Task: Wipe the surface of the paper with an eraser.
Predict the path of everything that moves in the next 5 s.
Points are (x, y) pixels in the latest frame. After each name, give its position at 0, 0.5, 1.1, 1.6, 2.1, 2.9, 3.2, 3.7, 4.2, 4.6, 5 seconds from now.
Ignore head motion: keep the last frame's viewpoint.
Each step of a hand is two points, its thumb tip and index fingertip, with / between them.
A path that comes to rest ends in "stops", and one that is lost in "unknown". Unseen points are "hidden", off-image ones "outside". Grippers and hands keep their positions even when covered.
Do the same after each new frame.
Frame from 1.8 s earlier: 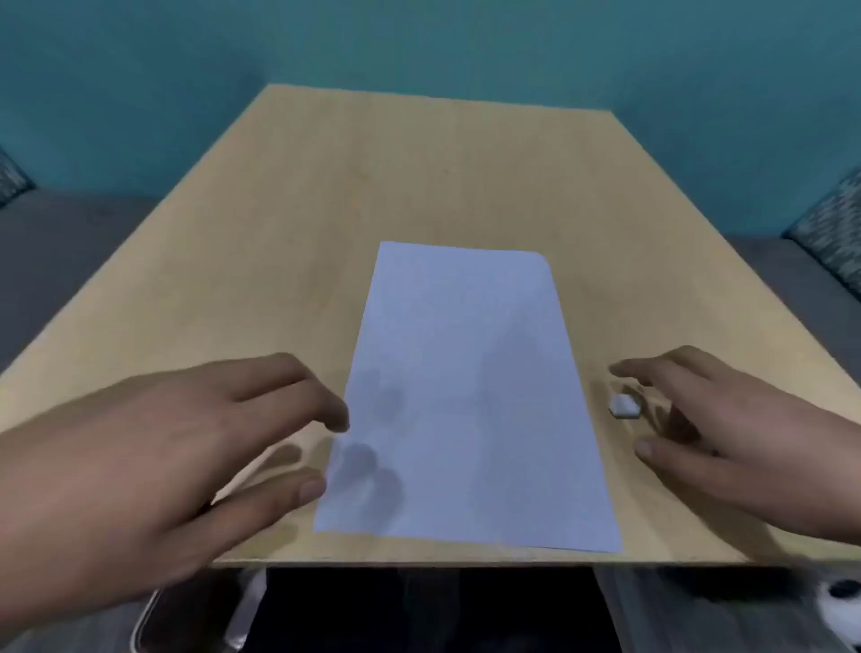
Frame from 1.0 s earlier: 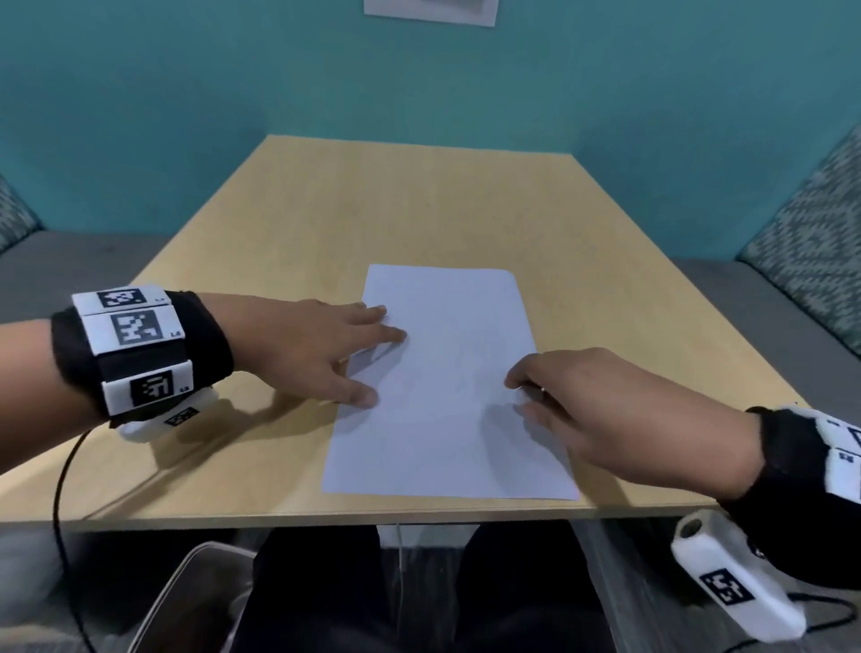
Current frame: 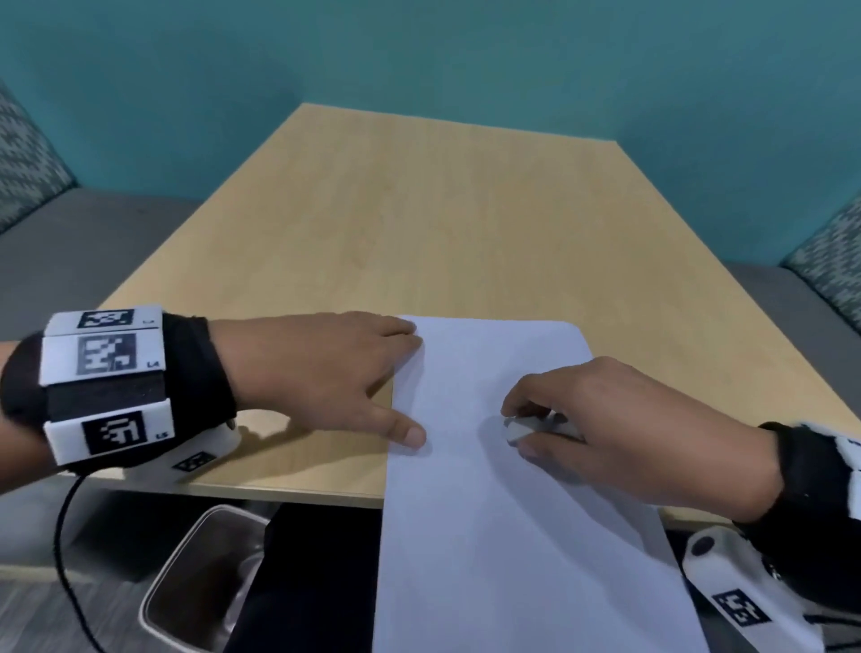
white sheet of paper: (511, 478) (501, 473) (502, 460) (501, 463) (502, 464) (509, 461) stops
small white eraser: (518, 429) (493, 369) (455, 336) (453, 338) (465, 361) (462, 344) (463, 351) (463, 363) (466, 362) (465, 358) (460, 365)
left hand: (425, 440)/(402, 365) (413, 446)/(427, 325) (414, 447)/(428, 318) (412, 449)/(428, 317) (412, 447)/(425, 316) (420, 443)/(424, 315) (418, 445)/(430, 317) stops
right hand: (517, 437)/(504, 417) (501, 378)/(486, 356) (464, 340)/(455, 329) (457, 343)/(451, 332) (468, 366)/(463, 353) (459, 345)/(465, 337) (462, 357)/(466, 348) (463, 366)/(467, 356) (465, 368)/(468, 354) (463, 362)/(469, 353) (457, 369)/(461, 359)

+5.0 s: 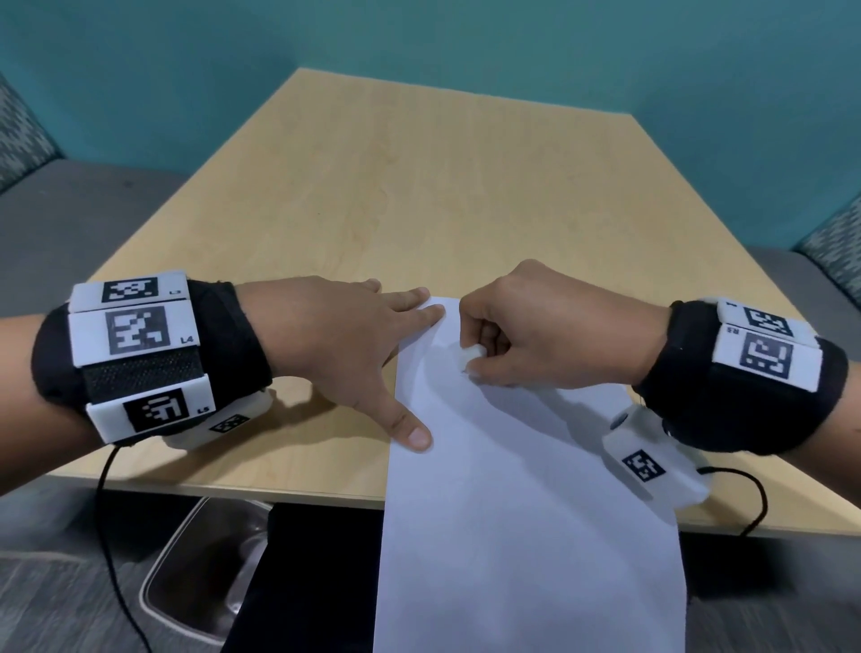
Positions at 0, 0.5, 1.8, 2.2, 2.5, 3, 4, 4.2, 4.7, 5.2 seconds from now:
white sheet of paper: (522, 460) (522, 466) (529, 463) (529, 462) (528, 464) (528, 466) (529, 466) (528, 466) (530, 468) (504, 464)
small white eraser: (471, 357) (470, 376) (479, 381) (474, 377) (470, 380) (451, 397) (447, 398) (459, 373) (475, 396) (530, 399)
left hand: (429, 448)/(442, 307) (433, 447)/(443, 307) (430, 451)/(446, 318) (430, 451)/(439, 312) (428, 452)/(435, 308) (429, 452)/(437, 308) (429, 457)/(441, 310) (431, 454)/(438, 311) (428, 456)/(425, 322) (416, 418)/(446, 338)
right hand: (468, 361)/(472, 350) (465, 379)/(469, 366) (470, 388)/(480, 381) (467, 378)/(475, 373) (465, 385)/(477, 380) (448, 406)/(459, 400) (441, 407)/(444, 398) (452, 379)/(458, 375) (472, 403)/(478, 395) (527, 406)/(534, 395)

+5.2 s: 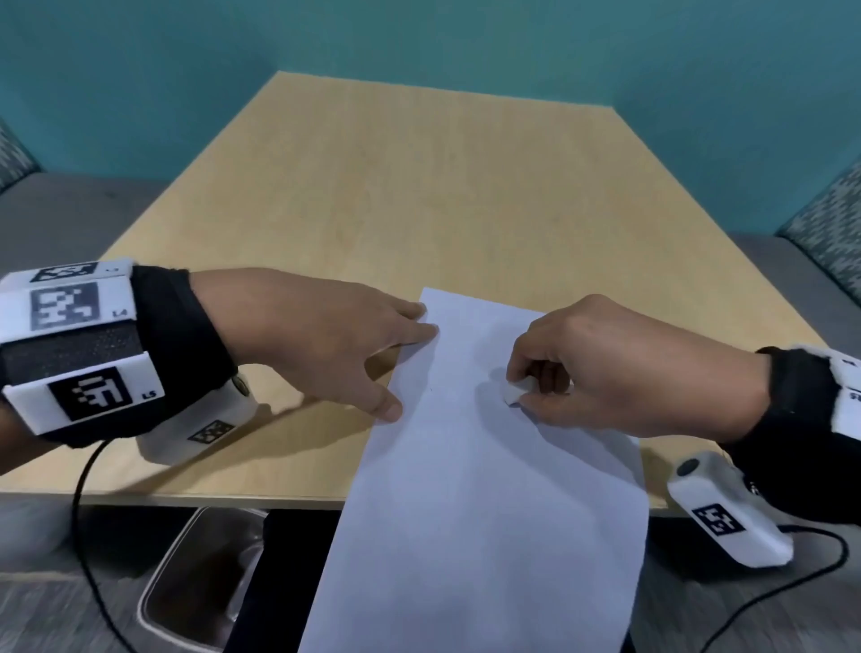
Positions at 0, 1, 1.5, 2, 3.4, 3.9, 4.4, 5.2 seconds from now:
small white eraser: (518, 392) (471, 404) (470, 377) (468, 400) (469, 386) (465, 412) (502, 407) (468, 416)
left hand: (404, 416)/(433, 335) (397, 468)/(435, 319) (402, 470)/(435, 316) (404, 467)/(436, 314) (393, 485)/(431, 323) (399, 485)/(430, 322) (408, 488)/(425, 335) (397, 507)/(426, 336)
right hand: (515, 399)/(521, 387) (467, 408)/(469, 400) (462, 387)/(473, 378) (466, 404)/(469, 395) (470, 395)/(482, 391) (463, 415)/(472, 410) (498, 418)/(506, 404) (466, 426)/(474, 418)

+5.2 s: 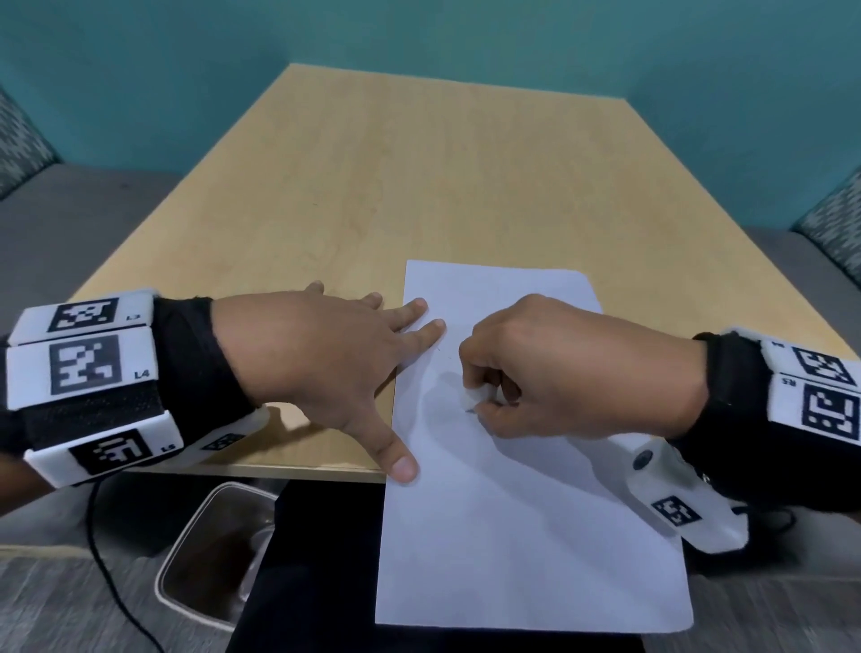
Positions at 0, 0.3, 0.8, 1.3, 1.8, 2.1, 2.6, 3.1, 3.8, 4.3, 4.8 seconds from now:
white sheet of paper: (515, 434) (515, 433) (518, 427) (510, 411) (509, 411) (508, 410) (507, 411) (506, 410) (507, 410) (516, 414) (515, 414)
small white eraser: (479, 394) (486, 390) (492, 398) (503, 384) (488, 385) (483, 393) (475, 387) (471, 393) (493, 370) (497, 381) (479, 376)
left hand: (411, 479)/(438, 320) (414, 480)/(440, 319) (427, 473)/(438, 316) (446, 450)/(426, 332) (451, 450)/(440, 307) (449, 451)/(442, 309) (449, 452)/(442, 308) (450, 452)/(443, 309) (446, 450)/(440, 309) (417, 459)/(430, 340) (423, 463)/(456, 323)
right hand: (478, 404)/(485, 397) (485, 394)/(494, 392) (485, 407)/(496, 400) (490, 398)/(507, 388) (479, 395)/(494, 392) (475, 398)/(492, 397) (470, 390)/(488, 388) (462, 399)/(478, 396) (483, 386)/(493, 376) (493, 391)/(499, 385) (485, 389)/(489, 385)

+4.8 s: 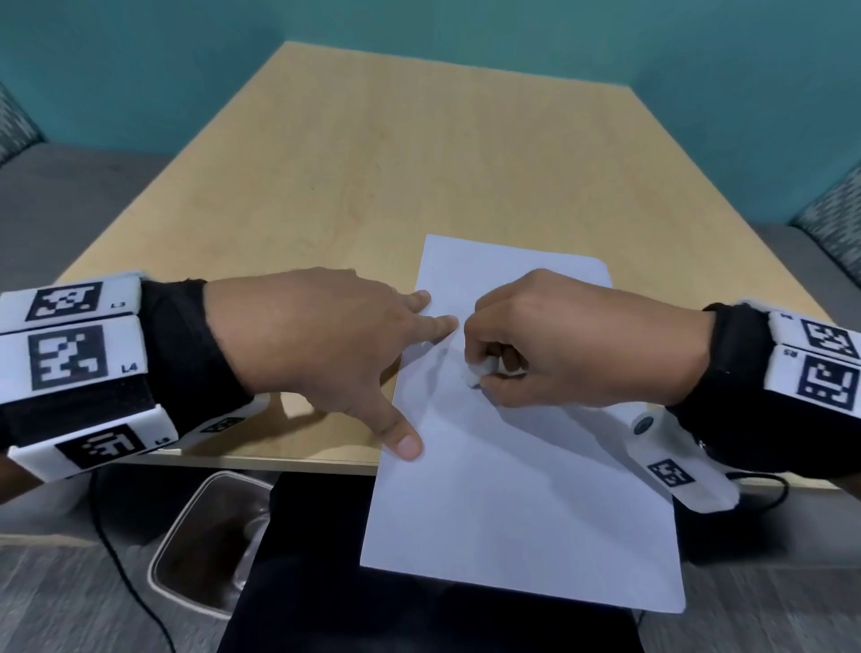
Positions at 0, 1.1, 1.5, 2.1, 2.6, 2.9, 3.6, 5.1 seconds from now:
white sheet of paper: (518, 408) (518, 408) (518, 409) (507, 377) (503, 377) (502, 377) (501, 377) (499, 384)
small white eraser: (482, 369) (494, 395) (484, 368) (480, 358) (487, 398) (488, 408) (473, 411) (567, 377)
left hand: (423, 457)/(457, 313) (425, 460)/(456, 313) (427, 459)/(457, 314) (422, 445)/(442, 304) (430, 450)/(451, 309) (434, 452)/(453, 306) (427, 448)/(450, 307) (399, 445)/(429, 304)
right hand: (488, 381)/(492, 378) (492, 400)/(508, 398) (485, 372)/(493, 372) (477, 362)/(487, 358) (485, 404)/(492, 402) (488, 414)/(499, 411) (472, 419)/(487, 417) (572, 391)/(555, 372)

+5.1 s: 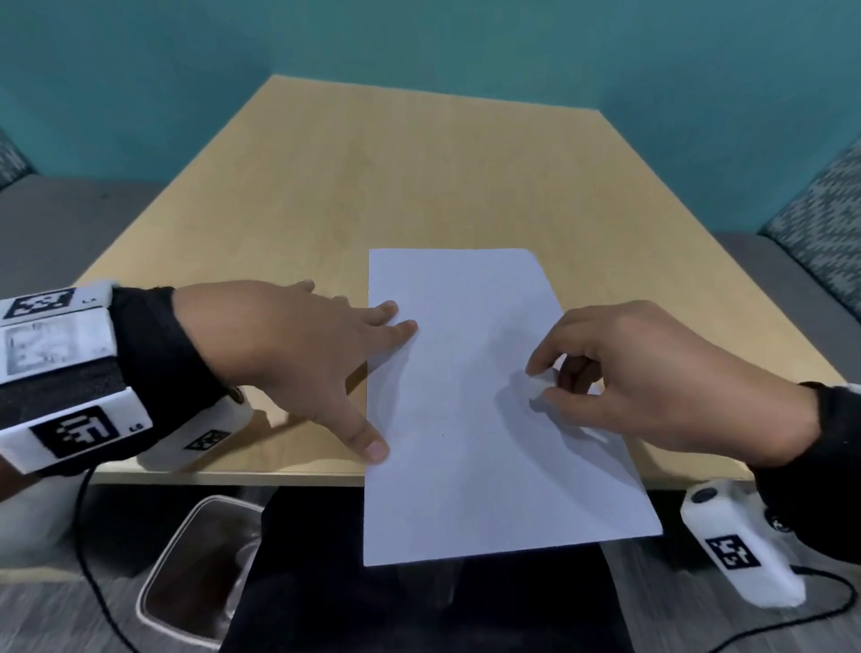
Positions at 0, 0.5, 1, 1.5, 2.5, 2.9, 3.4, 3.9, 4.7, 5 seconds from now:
white sheet of paper: (479, 393) (476, 384) (472, 376) (472, 378) (477, 416) (478, 415) (478, 417) (471, 446) stops
small white eraser: (542, 384) (539, 392) (468, 399) (458, 410) (511, 406) (475, 387) (468, 403) (497, 404) (457, 402) (461, 443)
left hand: (385, 454)/(412, 320) (405, 467)/(418, 333) (404, 461)/(414, 316) (405, 460)/(414, 315) (395, 463)/(403, 328) (402, 462)/(411, 312) (408, 461)/(412, 310) (382, 462)/(418, 334) stops
right hand: (547, 397)/(531, 380) (542, 402)/(534, 387) (469, 404)/(476, 397) (458, 413)/(462, 404) (507, 414)/(513, 407) (477, 394)/(487, 391) (471, 406)/(481, 403) (500, 409)/(503, 401) (457, 413)/(457, 400) (464, 450)/(463, 437)

